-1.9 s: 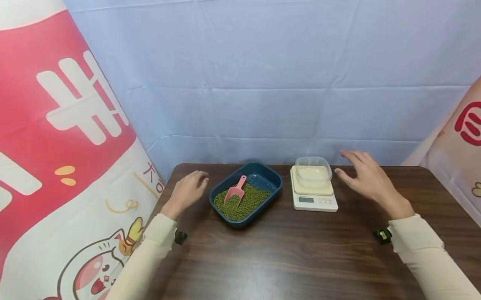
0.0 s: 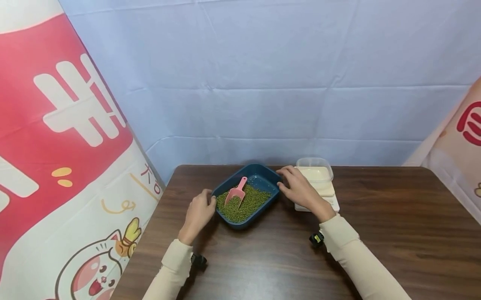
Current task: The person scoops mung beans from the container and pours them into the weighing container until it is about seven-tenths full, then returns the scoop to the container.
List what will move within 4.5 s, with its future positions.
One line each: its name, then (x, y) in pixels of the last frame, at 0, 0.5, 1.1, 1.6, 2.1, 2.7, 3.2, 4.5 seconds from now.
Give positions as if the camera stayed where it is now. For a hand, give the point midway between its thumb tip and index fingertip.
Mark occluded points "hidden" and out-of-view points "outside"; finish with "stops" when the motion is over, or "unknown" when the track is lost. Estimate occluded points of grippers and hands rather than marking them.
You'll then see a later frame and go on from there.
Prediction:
dark blue tray of mung beans: (247, 197) (246, 196) (246, 196) (249, 197) (252, 200) (253, 203) (256, 207) (269, 218)
pink plastic scoop: (237, 193) (237, 193) (237, 192) (239, 193) (240, 195) (242, 197) (244, 200) (258, 207)
left hand: (219, 193) (219, 193) (219, 192) (221, 192) (221, 192) (222, 193) (224, 195) (237, 199)
right hand: (282, 178) (281, 176) (281, 176) (283, 179) (283, 180) (286, 184) (291, 189) (309, 204)

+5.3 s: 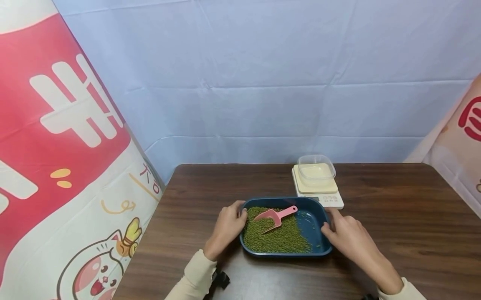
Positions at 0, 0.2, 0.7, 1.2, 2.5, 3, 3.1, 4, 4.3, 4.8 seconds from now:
pink plastic scoop: (274, 216) (277, 216) (282, 216) (282, 216) (285, 215) (303, 214) (308, 215) (325, 219) (319, 219) (310, 216)
right hand: (330, 216) (333, 216) (338, 216) (335, 212) (298, 216) (316, 217) (321, 218) (337, 221) (330, 219) (321, 217)

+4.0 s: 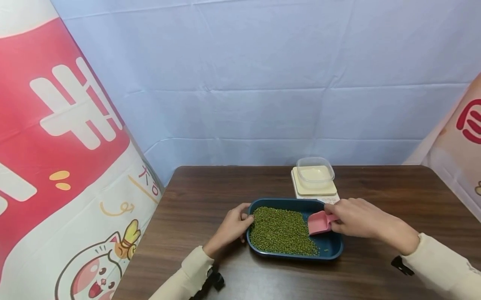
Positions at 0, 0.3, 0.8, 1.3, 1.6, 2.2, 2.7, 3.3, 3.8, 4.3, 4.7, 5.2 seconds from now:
pink plastic scoop: (324, 221) (318, 221) (309, 218) (303, 217) (298, 216) (292, 215) (286, 215) (283, 214) (278, 213) (274, 213) stops
right hand: (336, 223) (329, 221) (320, 219) (315, 218) (311, 218) (302, 217) (296, 217) (293, 216) (287, 216) stops

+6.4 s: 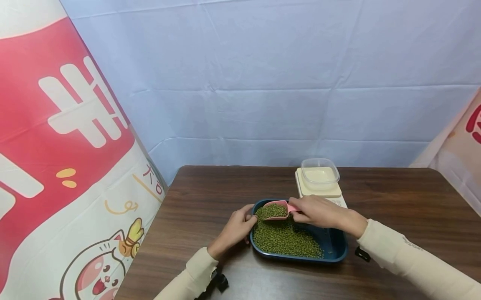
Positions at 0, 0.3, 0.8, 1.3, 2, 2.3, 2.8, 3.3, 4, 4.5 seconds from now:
pink plastic scoop: (283, 209) (283, 209) (286, 207) (291, 204) (299, 196) (303, 193) (310, 186) (318, 181) (328, 175) (334, 174)
right hand: (301, 213) (302, 213) (306, 211) (310, 209) (318, 202) (321, 198) (328, 192) (336, 187) (347, 182) (351, 180)

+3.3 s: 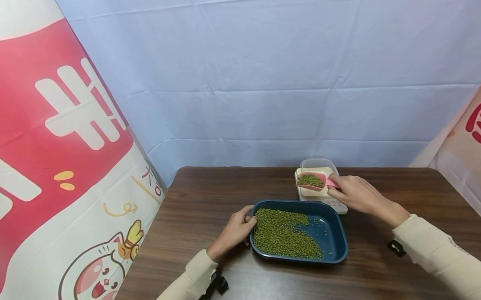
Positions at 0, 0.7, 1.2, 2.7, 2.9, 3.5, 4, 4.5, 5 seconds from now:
pink plastic scoop: (317, 182) (328, 175) (334, 174) (338, 173) stops
right hand: (336, 188) (346, 182) (351, 181) (355, 179) (356, 179) (354, 177) stops

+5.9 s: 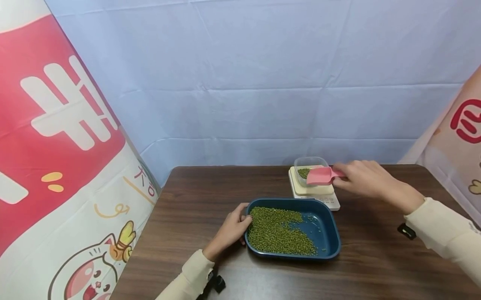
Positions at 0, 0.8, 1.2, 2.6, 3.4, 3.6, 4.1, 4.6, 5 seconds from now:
pink plastic scoop: (324, 175) (320, 193) (323, 207) (315, 233) (307, 232) (305, 231) (301, 231) (297, 229) (294, 227)
right hand: (342, 179) (340, 197) (341, 209) (332, 234) (322, 234) (320, 234) (314, 232) (309, 230) (306, 229)

